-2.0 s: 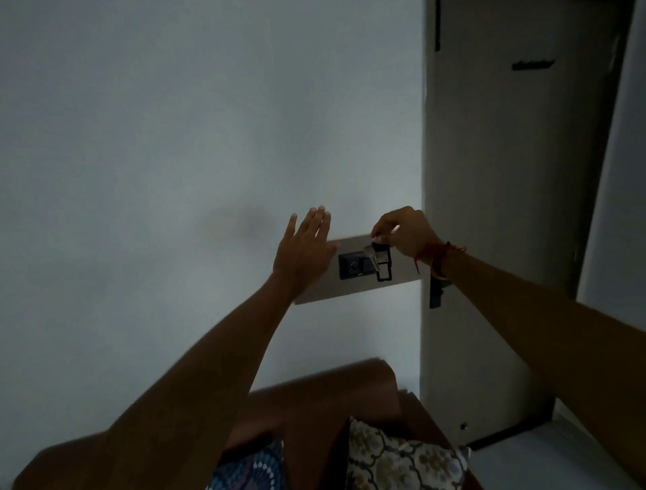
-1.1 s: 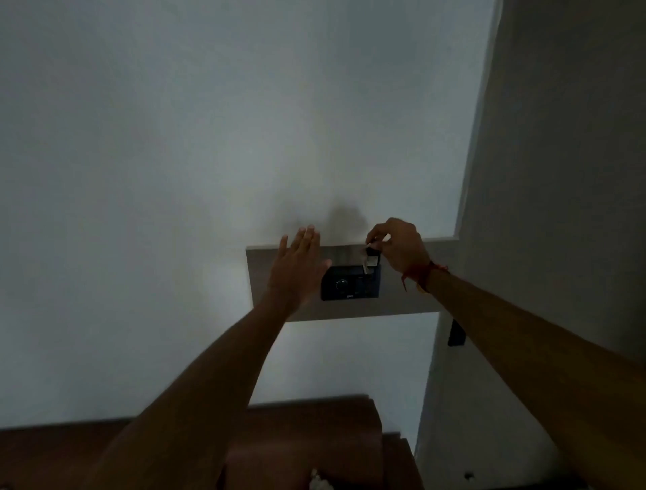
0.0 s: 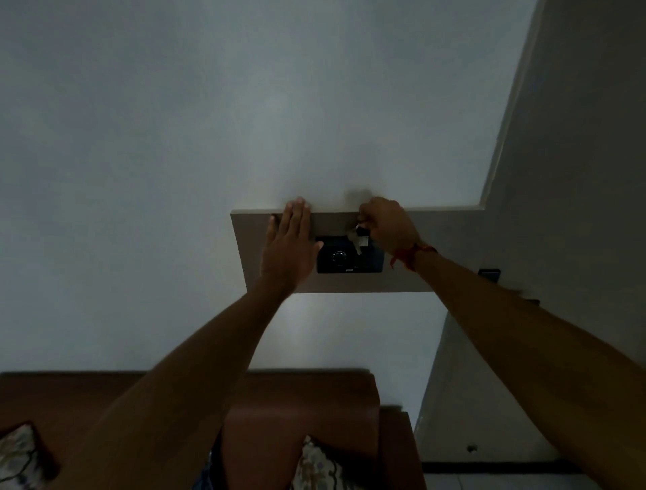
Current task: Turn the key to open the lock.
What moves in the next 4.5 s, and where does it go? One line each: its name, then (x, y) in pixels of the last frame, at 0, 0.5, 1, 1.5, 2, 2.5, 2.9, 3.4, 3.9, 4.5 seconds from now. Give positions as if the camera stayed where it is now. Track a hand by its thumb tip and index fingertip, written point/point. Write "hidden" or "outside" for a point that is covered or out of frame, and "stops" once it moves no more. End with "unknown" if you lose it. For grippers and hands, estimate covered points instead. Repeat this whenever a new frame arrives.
right hand: (369, 223)/(366, 225) (367, 241)/(358, 223) (363, 221)/(358, 219) (362, 221)/(365, 217) (384, 235)/(376, 227) (370, 223)/(361, 222) (355, 239)/(356, 229) (369, 228)/(368, 218) (379, 231)/(370, 227) (377, 230)/(365, 223)

